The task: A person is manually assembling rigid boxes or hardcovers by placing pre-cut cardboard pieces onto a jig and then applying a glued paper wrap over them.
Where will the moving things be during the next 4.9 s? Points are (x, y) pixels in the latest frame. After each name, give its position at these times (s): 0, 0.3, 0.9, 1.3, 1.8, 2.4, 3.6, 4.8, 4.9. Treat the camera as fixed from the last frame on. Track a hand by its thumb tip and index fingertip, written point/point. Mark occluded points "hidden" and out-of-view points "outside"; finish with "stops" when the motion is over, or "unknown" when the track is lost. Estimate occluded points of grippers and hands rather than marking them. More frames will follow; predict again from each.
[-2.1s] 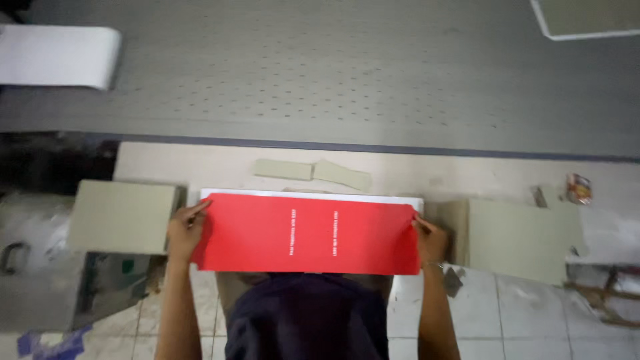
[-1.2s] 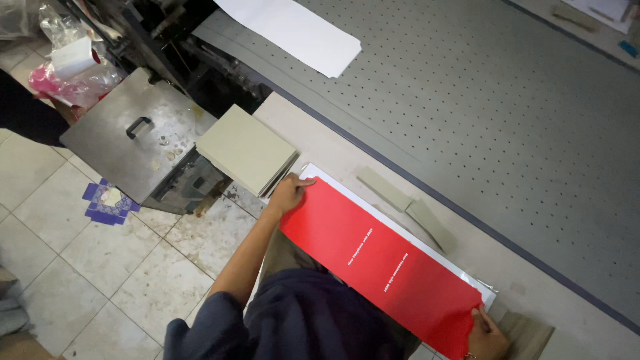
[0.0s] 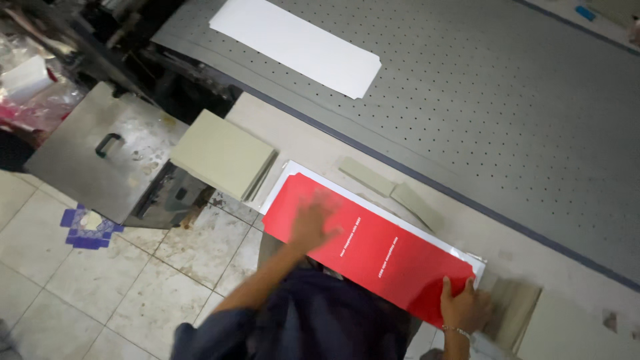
red printed paper wrap: (368, 248) (371, 245) (378, 244) (376, 248) (376, 249) (377, 251) (386, 247) (487, 139) (487, 139)
left hand: (342, 229)/(341, 202) (325, 211)/(319, 182) (326, 210)/(321, 182) (340, 218)/(338, 196) (328, 209)/(324, 184) (328, 209)/(324, 184) (325, 216)/(331, 222) (311, 140)/(309, 118) (299, 171)/(298, 154)
right hand: (447, 278)/(471, 279) (408, 258)/(427, 246) (430, 260)/(459, 250) (434, 262)/(458, 252) (406, 225)/(408, 195) (407, 213)/(419, 200) (430, 276)/(433, 269) (418, 186)/(426, 177) (433, 225)/(443, 214)

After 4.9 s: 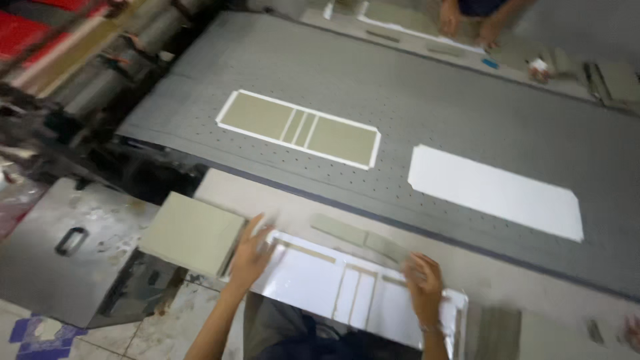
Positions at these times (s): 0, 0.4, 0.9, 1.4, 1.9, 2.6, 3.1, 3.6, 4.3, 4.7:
large grey cardboard panel: (563, 340) (563, 340) (542, 358) (418, 322) stops
large grey cardboard panel: (191, 233) (191, 233) (198, 219) (197, 228) (192, 236) (285, 294) (299, 285) (299, 283) stops
narrow grey cardboard strip: (390, 249) (390, 249) (390, 249) (390, 249) (390, 249) (390, 249) (390, 249) (390, 249) (389, 244) (381, 287)
narrow grey cardboard strip: (339, 229) (339, 229) (339, 229) (339, 229) (339, 229) (339, 229) (339, 229) (339, 229) (347, 227) (345, 269)
left hand: (273, 237)/(270, 221) (217, 253)/(206, 236) (226, 264)/(220, 256) (209, 279)/(217, 239) (189, 264)/(209, 240) (290, 324)/(306, 315) (306, 317)/(321, 309) (323, 320)/(320, 304) (329, 225)/(335, 220) (344, 287)/(347, 269)
right hand: (409, 267)/(415, 254) outside/(551, 356) outside/(500, 355) (400, 350)/(387, 332) (396, 347)/(387, 330) (386, 357)/(397, 321) (384, 354)/(394, 323) (389, 332)/(401, 306) (400, 262)/(401, 244) (379, 301)/(389, 284)

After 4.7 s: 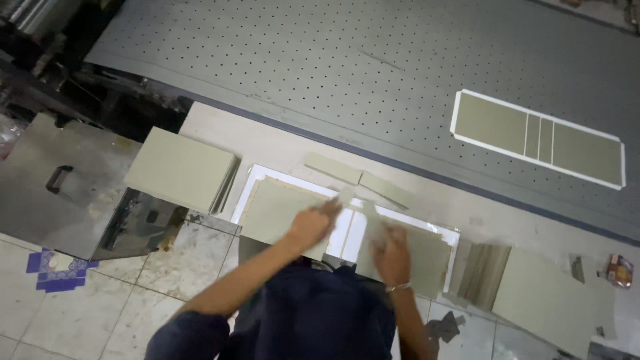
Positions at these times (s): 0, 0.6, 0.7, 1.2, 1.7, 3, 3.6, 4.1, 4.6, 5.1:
narrow grey cardboard strip: (373, 225) (357, 238) (357, 239) (354, 236) stops
narrow grey cardboard strip: (337, 208) (340, 230) (341, 231) (338, 231) stops
left hand: (335, 225)/(339, 208) (341, 248)/(343, 230) (341, 248)/(342, 230) (342, 246)/(346, 226) (343, 249)/(348, 222) (337, 234)/(343, 216) (330, 226)/(332, 205) (304, 199)/(294, 176) (310, 202)/(296, 173) (308, 196)/(292, 166)
right hand: (370, 239)/(381, 222) (344, 254)/(357, 239) (344, 256)/(357, 241) (348, 246)/(357, 238) (347, 240)/(361, 217) (361, 242)/(375, 224) (386, 242)/(412, 225) (388, 245)/(422, 227) (403, 222)/(434, 212) (336, 141)/(343, 123)

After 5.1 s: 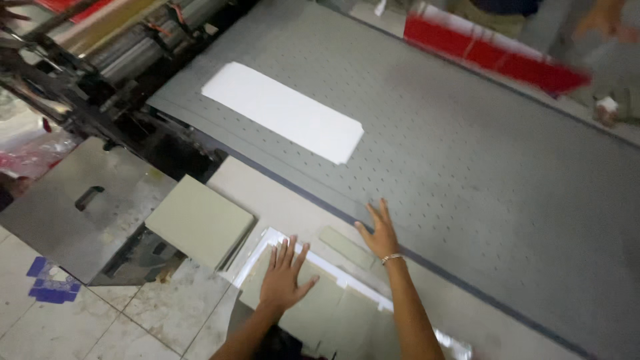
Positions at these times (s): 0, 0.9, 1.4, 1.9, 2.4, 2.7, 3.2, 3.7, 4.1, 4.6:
red printed paper wrap: (283, 110) (295, 173) (371, 284) (365, 334) (350, 342) (349, 333) (350, 331) (349, 330) (345, 332) (343, 332)
left hand: (317, 278)/(308, 244) (301, 276)/(288, 245) (313, 225)/(321, 201) (264, 240)/(272, 233) (270, 263)/(276, 258) (271, 255)/(277, 250) (273, 251)/(278, 245) (266, 249)/(278, 242) stops
right hand: (356, 225)/(367, 207) (330, 227)/(323, 218) outside outside outside outside outside outside outside outside

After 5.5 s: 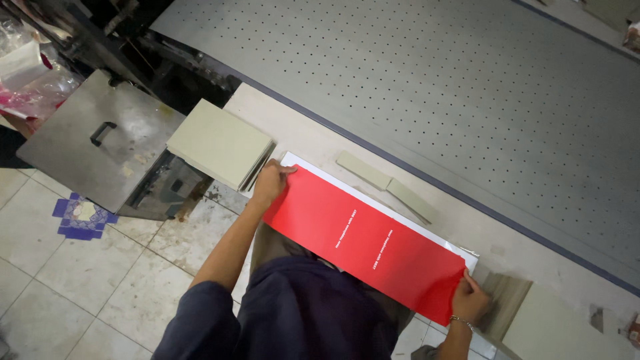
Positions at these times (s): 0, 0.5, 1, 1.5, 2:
left hand: (282, 176)/(295, 169) (389, 273)/(396, 243) (326, 203)/(323, 176) (346, 225)/(345, 209) (329, 202)/(334, 183)
right hand: (464, 280)/(462, 272) (449, 273)/(468, 273) (357, 236)/(372, 218) (416, 254)/(439, 242) (358, 241)/(373, 222)

